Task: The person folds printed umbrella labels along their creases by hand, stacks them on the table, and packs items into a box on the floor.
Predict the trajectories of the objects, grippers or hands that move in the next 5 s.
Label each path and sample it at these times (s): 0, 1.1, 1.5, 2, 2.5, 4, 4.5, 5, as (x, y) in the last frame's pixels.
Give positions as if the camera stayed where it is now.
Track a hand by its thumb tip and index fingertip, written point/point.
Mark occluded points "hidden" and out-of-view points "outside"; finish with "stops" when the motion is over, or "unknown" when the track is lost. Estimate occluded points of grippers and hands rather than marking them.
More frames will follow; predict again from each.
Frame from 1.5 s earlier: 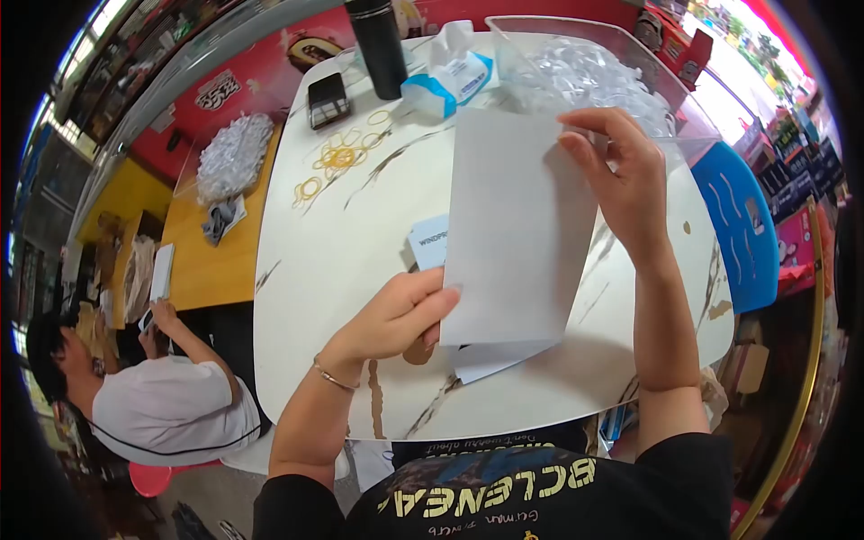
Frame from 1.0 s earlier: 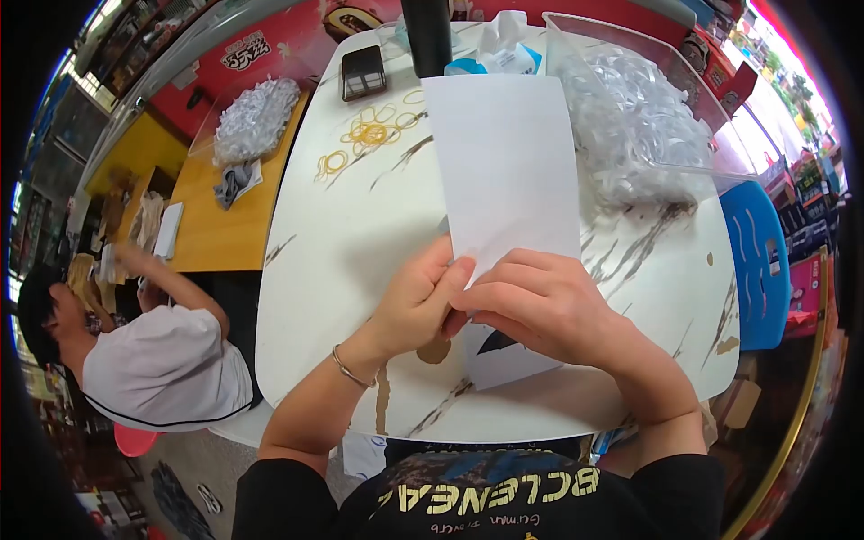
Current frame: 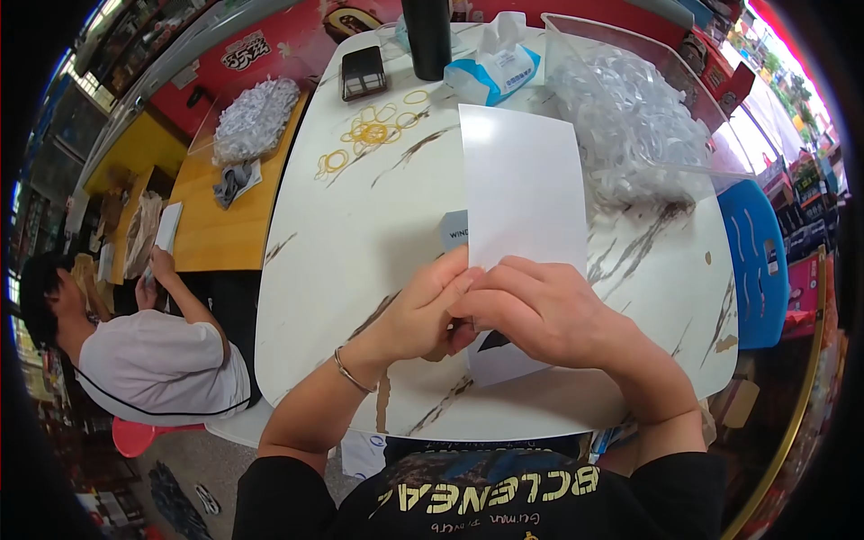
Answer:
printed umbrella label: (527, 213) (503, 196) (516, 273) (523, 280) (511, 266) (530, 244) stops
left hand: (475, 271)/(502, 271) (450, 244)/(480, 228) (373, 203)/(474, 198) (485, 299)/(491, 236) (472, 289)/(490, 240) (458, 255)/(472, 235) (458, 256)/(474, 236) (459, 264)/(474, 238)
right hand: (491, 319)/(471, 308) (643, 203)/(625, 170) (576, 325)/(570, 322) (567, 312)/(564, 309) (559, 290)/(568, 265) (572, 255)/(573, 243) stops

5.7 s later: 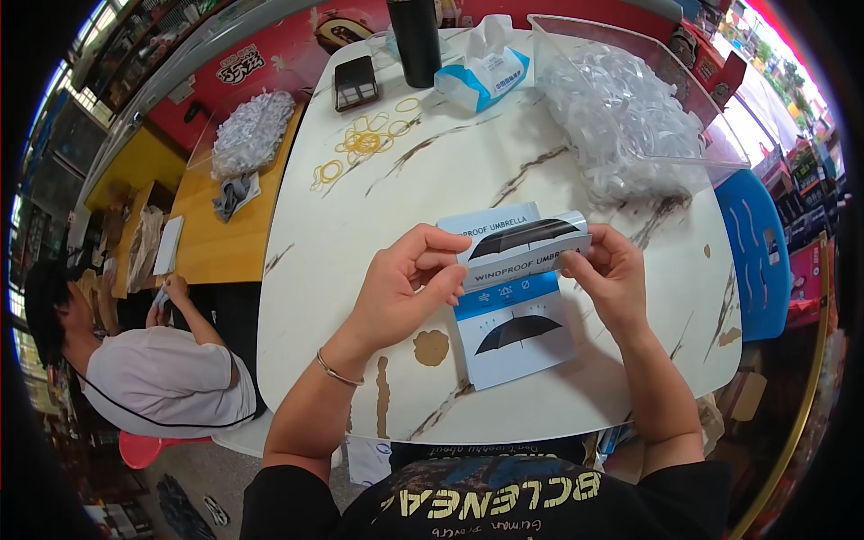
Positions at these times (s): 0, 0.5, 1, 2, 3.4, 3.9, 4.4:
printed umbrella label: (522, 250) (519, 252) (518, 251) (542, 254) hidden hidden hidden
white wrapping paper with blue logos: (367, 462) (367, 462) (367, 462) (367, 462) (367, 462) (372, 437) (373, 460)
left hand: (456, 271)/(466, 249) (452, 267)/(463, 248) (454, 268)/(464, 247) (489, 305)/(487, 286) (248, 455)/(227, 442) (393, 421)/(386, 410) (402, 469)/(396, 460)
right hand: (566, 256)/(566, 239) (567, 254)/(565, 240) (566, 254)/(564, 243) (538, 271)/(569, 228) (710, 439)/(710, 432) (654, 454)/(671, 404) (579, 412)/(603, 360)

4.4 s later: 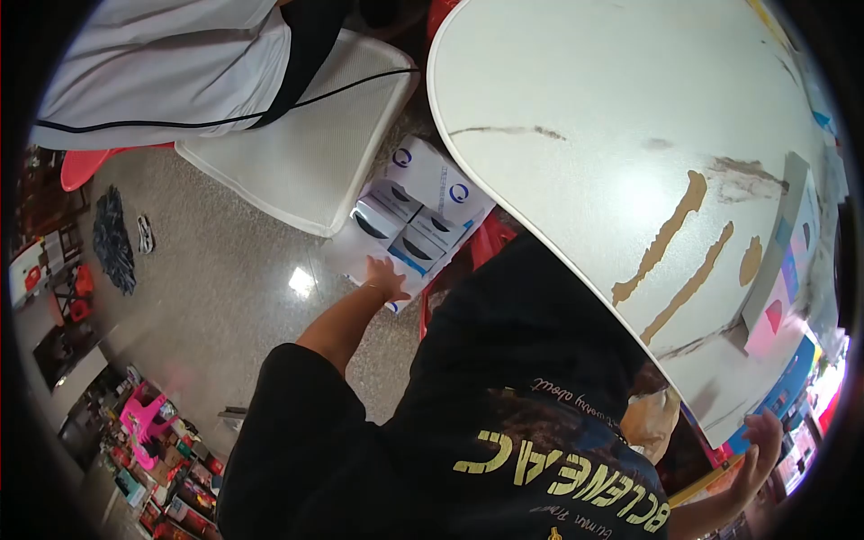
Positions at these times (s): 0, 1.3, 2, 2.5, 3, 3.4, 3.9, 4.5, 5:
white wrapping paper with blue logos: (371, 259) (370, 266) (422, 276) stops
left hand: (408, 296)/(402, 276) (409, 301)/(410, 286) (524, 387)/(529, 382) (528, 388)/(537, 382) (516, 392)/(546, 382) (537, 398)/(572, 391) unknown
right hand: (754, 447)/(767, 409) (733, 426)/(735, 394) (597, 393)/(592, 347) (586, 377)/(571, 356) (574, 386)/(577, 370) (590, 390)/(579, 363) (697, 485)/(695, 464) (773, 380)/(796, 353) unknown

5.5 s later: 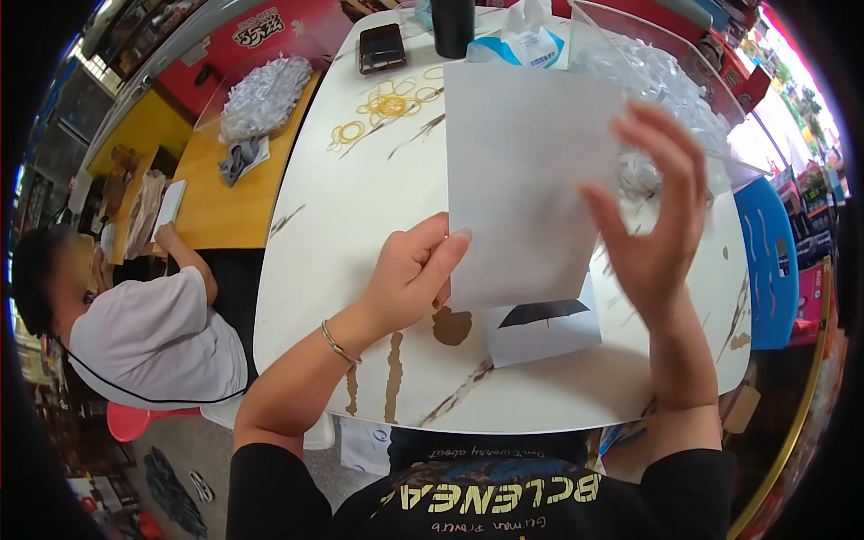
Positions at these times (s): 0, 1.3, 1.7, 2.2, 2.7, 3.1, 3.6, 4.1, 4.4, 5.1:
printed umbrella label: (527, 189) (500, 198) (505, 198) (510, 204) (509, 202) (465, 166) (483, 176) (509, 205) (505, 274) (497, 255)
left hand: (461, 239)/(473, 252) (454, 229)/(470, 212) (458, 231)/(476, 215) (459, 235)/(481, 229) (458, 234)/(478, 217) (433, 200)/(450, 186) (438, 207)/(460, 188) (432, 211)/(466, 184) (375, 182)/(469, 193) (471, 271)/(468, 218)
right hand: (591, 185)/(610, 136) (480, 306)/(455, 287) (472, 307)/(455, 290) (474, 313)/(451, 293) (493, 297)/(471, 282) (711, 119)/(701, 92) (720, 91)/(715, 73) (569, 276)/(559, 269) (547, 342)/(549, 331) (536, 289)/(551, 254)

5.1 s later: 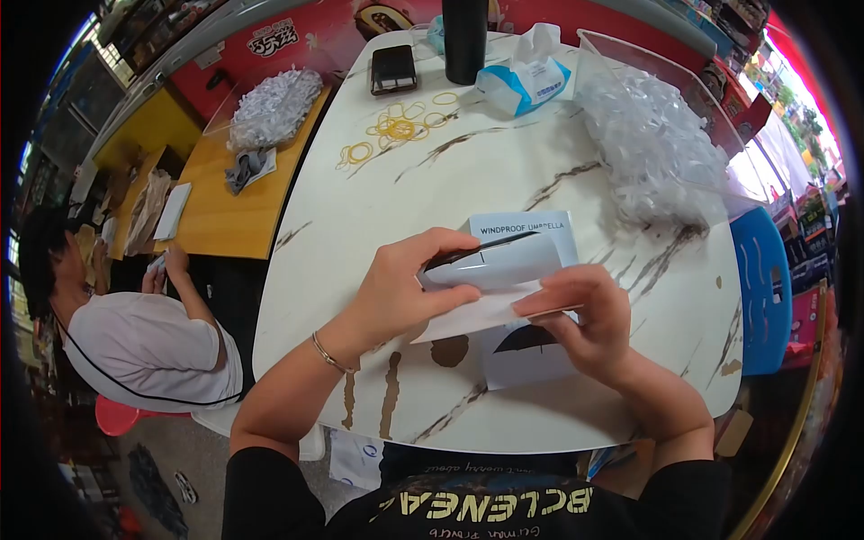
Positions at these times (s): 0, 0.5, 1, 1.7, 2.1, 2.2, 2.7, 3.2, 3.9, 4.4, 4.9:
printed umbrella label: (497, 281) (500, 273) (519, 248) stops
left hand: (472, 297)/(471, 246) (470, 290)/(479, 254) (428, 238)/(441, 215) (450, 259)/(457, 236) (453, 267)/(459, 243) (454, 267)/(459, 244) (456, 263)/(456, 244) (451, 258)/(453, 240) (453, 260)/(449, 249) stops
right hand: (532, 316)/(548, 284) (541, 286)/(549, 255) (562, 262)/(559, 244) (562, 258)/(561, 247) (563, 257)/(563, 245) (563, 258)/(562, 244) (559, 260)/(560, 247) stops

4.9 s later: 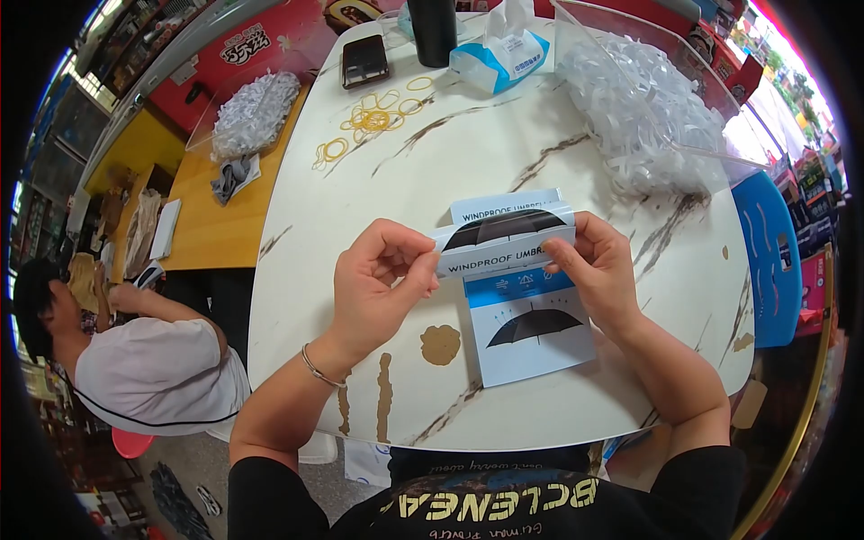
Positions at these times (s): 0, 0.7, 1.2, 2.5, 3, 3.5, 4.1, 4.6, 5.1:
printed umbrella label: (504, 240) (501, 234) (515, 242) (498, 244) (504, 235) (523, 231) (689, 403) (679, 491) hidden
left hand: (429, 258)/(424, 248) (431, 270)/(428, 259) (460, 299)/(463, 288) (433, 248)/(420, 236) (431, 251)/(419, 228) unknown
right hand: (549, 242)/(543, 232) (561, 229)/(552, 218) (517, 262)/(555, 205) (557, 233)/(548, 242) (572, 218)/(557, 235) (591, 193)/(576, 211) (757, 359)/(743, 370) (703, 474)/(708, 473) (747, 408)/(752, 405)

